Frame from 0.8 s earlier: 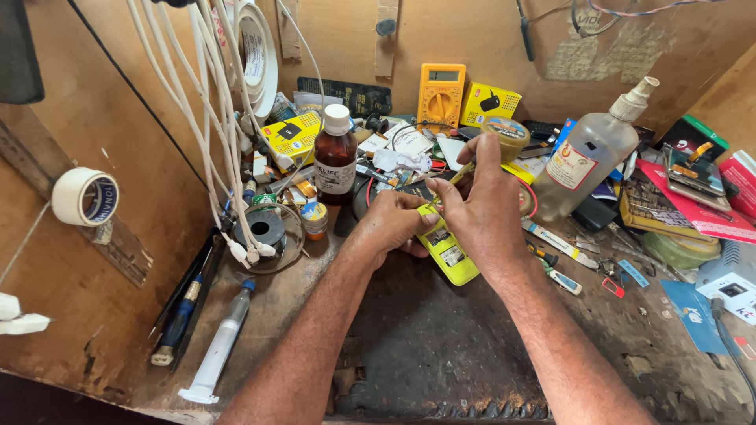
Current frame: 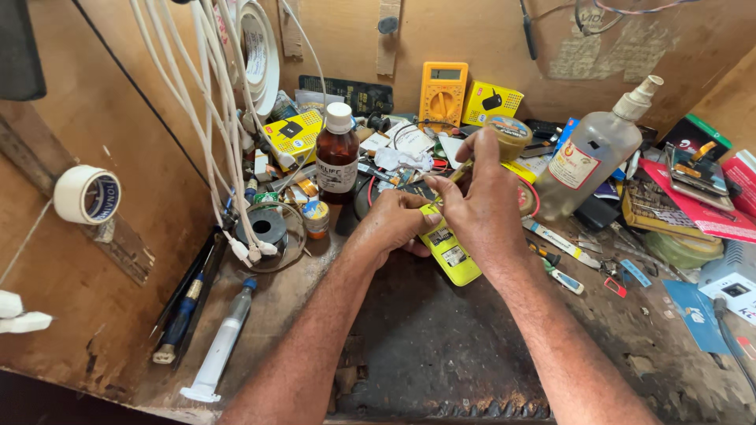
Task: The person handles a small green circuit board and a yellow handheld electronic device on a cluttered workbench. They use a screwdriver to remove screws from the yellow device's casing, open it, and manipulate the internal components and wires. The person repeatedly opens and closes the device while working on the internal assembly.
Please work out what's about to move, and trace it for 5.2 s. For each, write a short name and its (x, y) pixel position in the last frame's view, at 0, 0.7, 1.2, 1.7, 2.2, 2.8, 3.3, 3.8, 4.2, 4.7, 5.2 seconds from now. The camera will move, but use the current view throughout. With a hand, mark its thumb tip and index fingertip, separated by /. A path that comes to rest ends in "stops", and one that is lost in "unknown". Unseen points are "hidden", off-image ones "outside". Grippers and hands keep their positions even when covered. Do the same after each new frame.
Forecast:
yellow-handled screwdriver: (457, 176) (454, 173) (456, 173) (459, 173) (466, 175) (468, 176) (469, 178) (470, 177) (475, 180) (458, 170) (452, 169)
right hand: (428, 175)/(464, 159) (433, 178)/(460, 158) (428, 177)/(463, 155) (430, 174)/(465, 155) (437, 178)/(475, 158) (438, 182)/(475, 161) (437, 181)/(476, 162) (437, 181)/(477, 164) (448, 180)/(485, 165) (434, 176)/(464, 156) (430, 179)/(456, 153)

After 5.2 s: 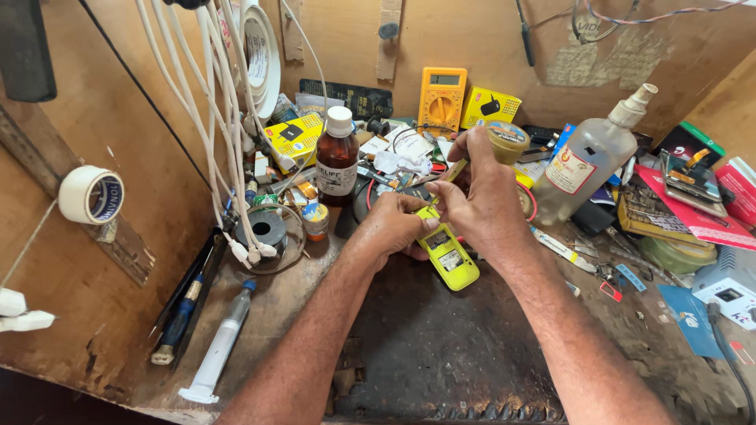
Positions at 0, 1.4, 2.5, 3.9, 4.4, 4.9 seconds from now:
yellow mobile phone: (445, 249) (445, 249) (445, 250) (434, 223) (434, 236) (438, 237)
yellow-handled screwdriver: (452, 174) (447, 170) (447, 173) (570, 240) (566, 247) (566, 247)
left hand: (436, 220)/(436, 216) (435, 219)/(438, 217) (437, 222)/(436, 216) (424, 191)/(416, 176) (429, 199)/(426, 191) (435, 185)/(426, 191)
right hand: (431, 183)/(457, 158) (434, 181)/(451, 149) (424, 181)/(443, 148) (560, 230)/(579, 232) (638, 205)/(627, 211) unknown

